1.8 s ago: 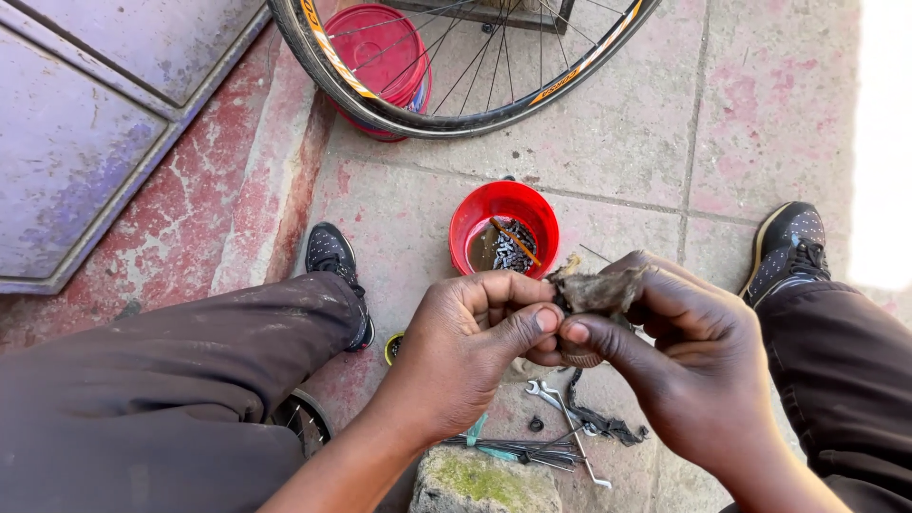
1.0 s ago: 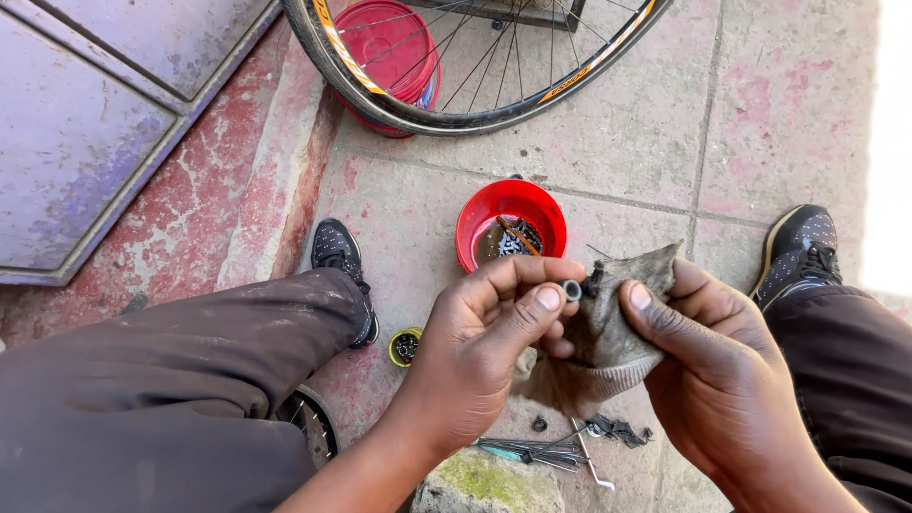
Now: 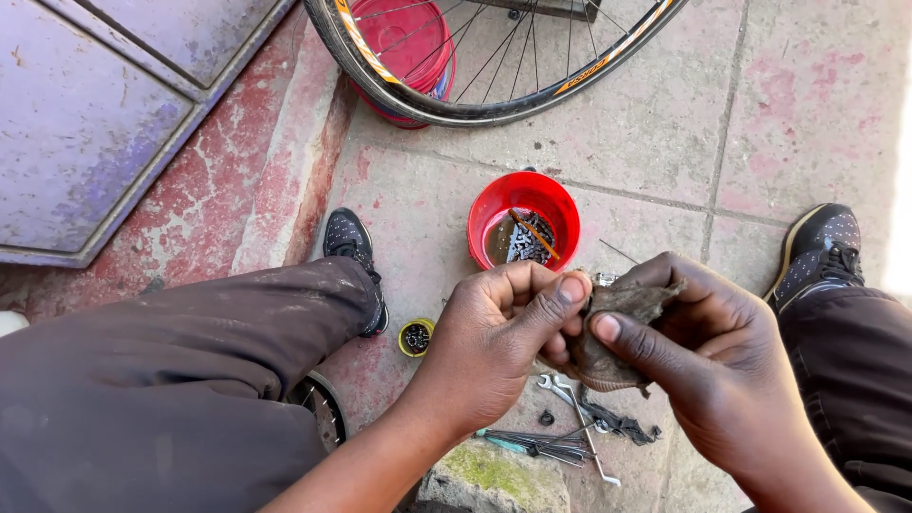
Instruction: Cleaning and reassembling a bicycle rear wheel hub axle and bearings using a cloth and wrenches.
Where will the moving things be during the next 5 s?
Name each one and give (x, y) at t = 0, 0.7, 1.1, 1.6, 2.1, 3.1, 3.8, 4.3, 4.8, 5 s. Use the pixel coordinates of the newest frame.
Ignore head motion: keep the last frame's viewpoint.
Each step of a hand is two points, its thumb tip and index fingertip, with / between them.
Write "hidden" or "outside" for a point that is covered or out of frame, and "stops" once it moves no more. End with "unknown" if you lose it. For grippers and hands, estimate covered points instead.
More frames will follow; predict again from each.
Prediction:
dirty beige cloth rag: (620, 325) (611, 314) (608, 327) (587, 316) (599, 346) (606, 290) (604, 326) (590, 339) (563, 325) (567, 340)
left hand: (576, 292)/(584, 310) (579, 294)/(580, 325) (585, 296)/(585, 340) (565, 286)/(585, 339) (562, 294)/(564, 367) (596, 335)/(594, 362) (569, 295)/(577, 352) (560, 286)/(574, 341) (542, 287)/(559, 350) (543, 293)/(570, 329)
right hand: (609, 330)/(609, 317) (604, 328)/(599, 318) (591, 336)/(599, 345) (586, 335)/(586, 332) (590, 320)/(592, 345) (609, 296)/(596, 316) (599, 315)/(587, 310) (571, 338)/(582, 349) (576, 360)/(563, 348) (560, 366)/(560, 353)

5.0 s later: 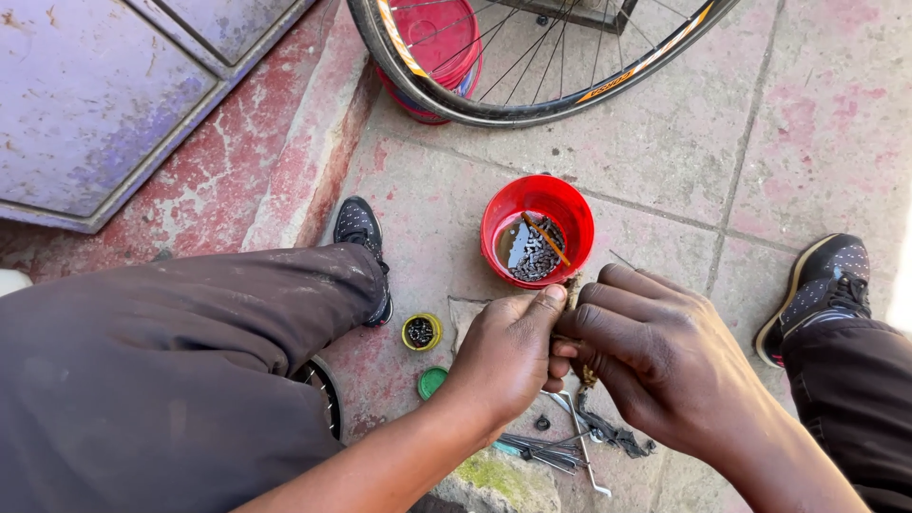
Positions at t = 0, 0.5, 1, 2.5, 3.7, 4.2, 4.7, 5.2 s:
dirty beige cloth rag: (579, 335) (610, 313) (642, 315) (642, 321) (637, 321) (645, 327) (575, 326) (560, 274)
small metal axle spacer ring: hidden hidden (605, 311) (594, 295) (601, 311) (594, 301) (539, 249) (506, 226)
left hand: (554, 290)/(578, 327) (561, 285)/(569, 297) (608, 341)/(601, 308) (596, 322)/(602, 288) (583, 332)/(598, 285) (598, 320)/(594, 304) (553, 266)/(548, 256) (524, 240)/(518, 236)
right hand: (570, 361)/(570, 348) (639, 281)/(626, 286) (655, 262)/(644, 285) (656, 276)/(636, 294) (615, 335)/(628, 332) (665, 275)/(668, 276) (607, 320)/(589, 290) (612, 309)/(615, 293)

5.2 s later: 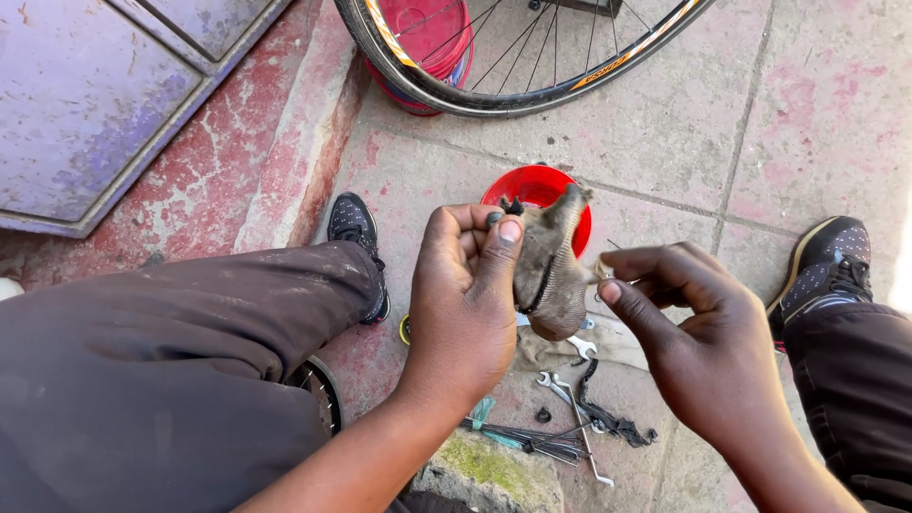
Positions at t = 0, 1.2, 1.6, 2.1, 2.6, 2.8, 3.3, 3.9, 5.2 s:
dirty beige cloth rag: (551, 266) (621, 259) (599, 301) (644, 259) (625, 293) (634, 296) (640, 330) (627, 318) (631, 295)
small metal axle spacer ring: (494, 219) hidden hidden (576, 261) (591, 277) (598, 283) (615, 301) (596, 276) (594, 274)
left hand: (512, 233)/(507, 229) (539, 259)/(541, 255) (536, 258)/(533, 253) (571, 285)/(589, 244) (588, 310)/(602, 273) (585, 304)/(604, 272) (597, 310)/(597, 299) (590, 293)/(576, 300) (585, 289)/(595, 270)
right hand: (606, 300)/(608, 284) (665, 291)/(642, 202) (635, 296)/(608, 267) (661, 306)/(645, 268) (620, 315)/(606, 275) (640, 299)/(622, 259) (644, 289)/(618, 275) (624, 303)/(603, 274) (631, 318)/(621, 286)

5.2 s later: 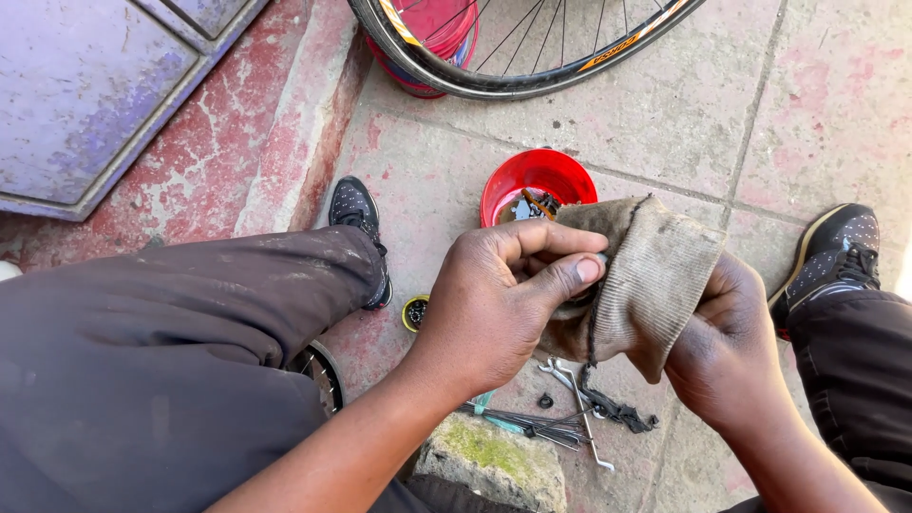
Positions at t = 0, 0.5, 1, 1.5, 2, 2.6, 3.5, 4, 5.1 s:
dirty beige cloth rag: (637, 282) (644, 305) (630, 276) (632, 291) (628, 295) (628, 304) (621, 297) (630, 291) (672, 264)
small metal axle spacer ring: (600, 259) (595, 261) (590, 263) (591, 265) (592, 268) (595, 279) hidden hidden (560, 270)
left hand: (590, 274)/(601, 256) (592, 307)/(605, 288) (579, 284)/(582, 264) (576, 297)/(601, 296) (578, 282)/(578, 269) (580, 293)/(594, 276) (568, 299)/(576, 285) (583, 313)/(588, 294) (566, 282)/(547, 273)
right hand: (637, 305)/(627, 273) (647, 290)/(633, 270) (629, 297)/(620, 259) (630, 286)/(616, 268) (633, 287)/(609, 264) (638, 289)/(613, 269) (629, 308)/(602, 278) (625, 296)/(627, 303) (680, 254)/(628, 216)

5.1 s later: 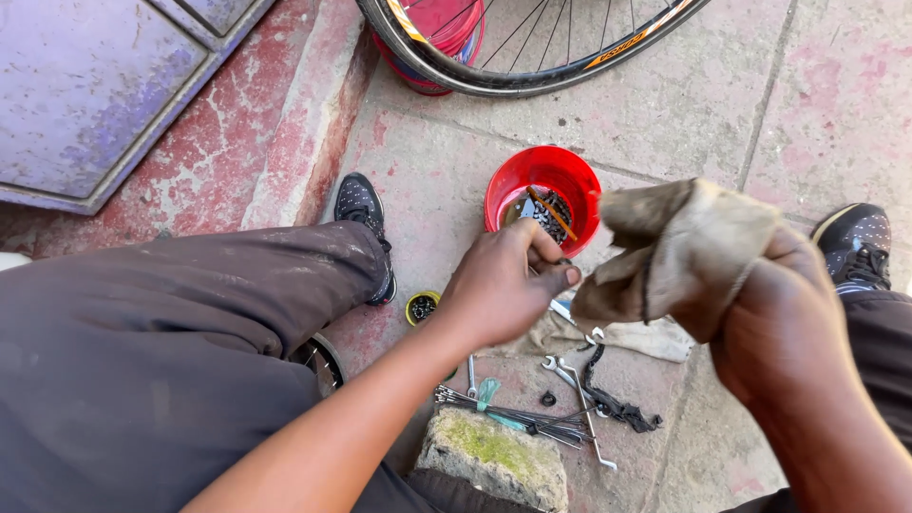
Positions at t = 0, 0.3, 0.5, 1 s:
dirty beige cloth rag: (677, 256) (690, 247) (694, 244) (710, 246)
small metal axle spacer ring: (564, 264) (496, 290) stops
left hand: (570, 276)/(551, 267) (495, 300)/(489, 301) (488, 321)/(476, 320) (500, 318)/(492, 303)
right hand: (685, 246)/(633, 209) (708, 232)/(664, 205) (708, 226)/(656, 206) (719, 227)/(673, 205)

